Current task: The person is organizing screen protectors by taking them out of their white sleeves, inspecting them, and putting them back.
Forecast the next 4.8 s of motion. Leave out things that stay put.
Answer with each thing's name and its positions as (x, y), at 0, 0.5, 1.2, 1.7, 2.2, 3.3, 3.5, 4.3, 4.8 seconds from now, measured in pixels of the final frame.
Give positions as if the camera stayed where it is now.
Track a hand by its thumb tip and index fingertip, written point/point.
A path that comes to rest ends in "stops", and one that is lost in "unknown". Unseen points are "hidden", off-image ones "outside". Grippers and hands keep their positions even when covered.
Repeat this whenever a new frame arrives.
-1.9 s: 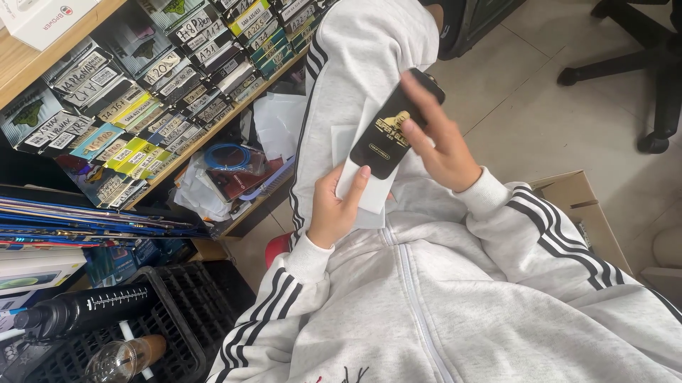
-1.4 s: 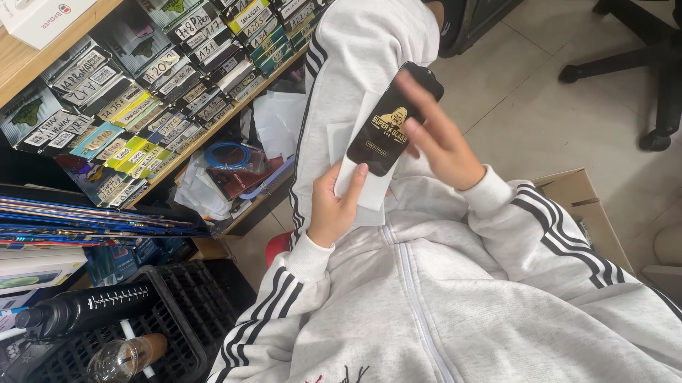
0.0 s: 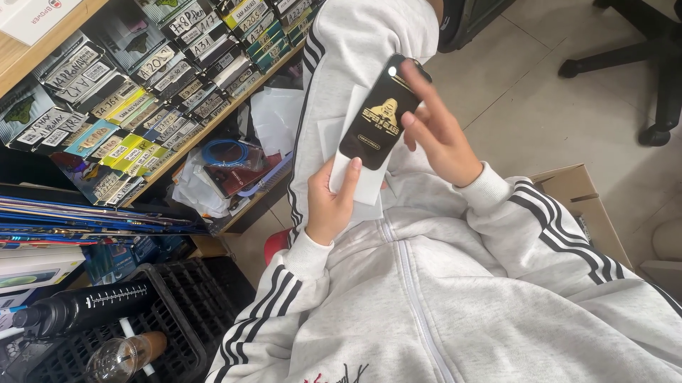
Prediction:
black screen protector with gold print: (385, 113) (380, 109) (371, 104) (384, 110) (390, 116) (392, 117) (388, 113) (376, 107) (373, 103)
right hand: (407, 116)/(407, 69) (405, 121)/(397, 70) (396, 145)/(375, 112) (376, 189)/(345, 151) (391, 140)/(389, 80) (392, 138)/(389, 83) (395, 134)/(394, 77) (377, 185)/(348, 155) (383, 182)/(356, 165)

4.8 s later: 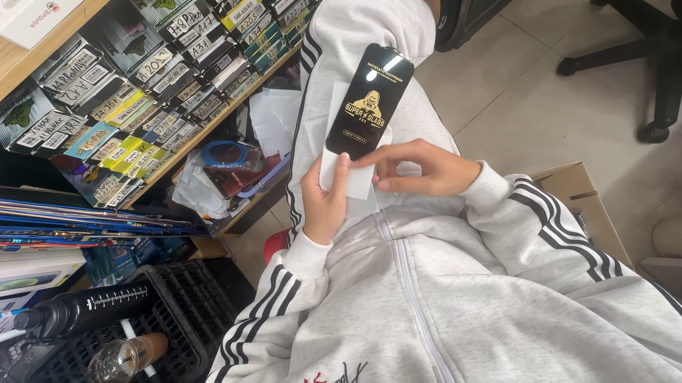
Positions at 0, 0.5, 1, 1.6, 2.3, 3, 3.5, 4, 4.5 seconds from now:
black screen protector with gold print: (370, 103) (383, 111) (383, 113) (385, 114) (387, 116) (385, 138) (427, 75) (411, 95) (391, 130)
white translucent sleeve: (348, 160) (357, 163) (357, 164) (358, 164) (359, 166) (372, 191) (374, 184) (378, 187) (378, 189)
left hand: (346, 155)/(356, 168) (357, 160)/(367, 154) (363, 160)/(372, 165) (356, 157)/(365, 158) (363, 160)/(372, 160) (352, 160)/(370, 154) (363, 163)/(370, 173) (373, 160)/(380, 172) (367, 170)/(374, 172)
right hand: (381, 181)/(354, 165) (398, 129)/(407, 64) (390, 145)/(384, 83) (385, 154)/(370, 104) (398, 132)/(384, 91) (390, 138)/(386, 144) (445, 84)/(428, 84) (435, 96)/(414, 110) (407, 111)/(414, 59)

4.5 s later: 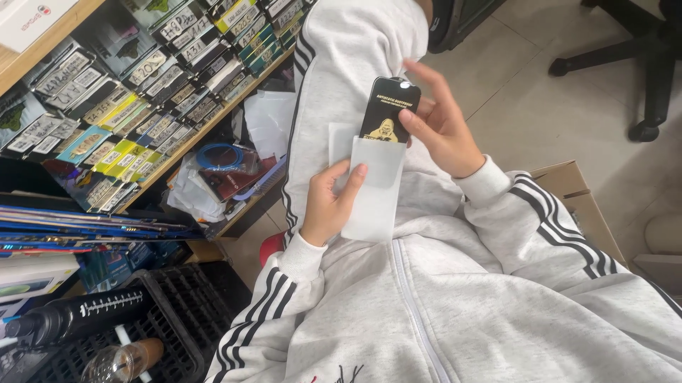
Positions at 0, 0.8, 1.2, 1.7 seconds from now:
black screen protector with gold print: (386, 130) (369, 176) (377, 161) (378, 173)
white translucent sleeve: (373, 189) (370, 185) (380, 171) (378, 174)
left hand: (362, 170)/(369, 172) (359, 156)/(370, 171) (365, 164)/(371, 163) (360, 162)/(368, 164)
right hand: (401, 111)/(407, 60) (383, 149)/(362, 116) (390, 135)/(378, 101) (387, 143)/(374, 119)

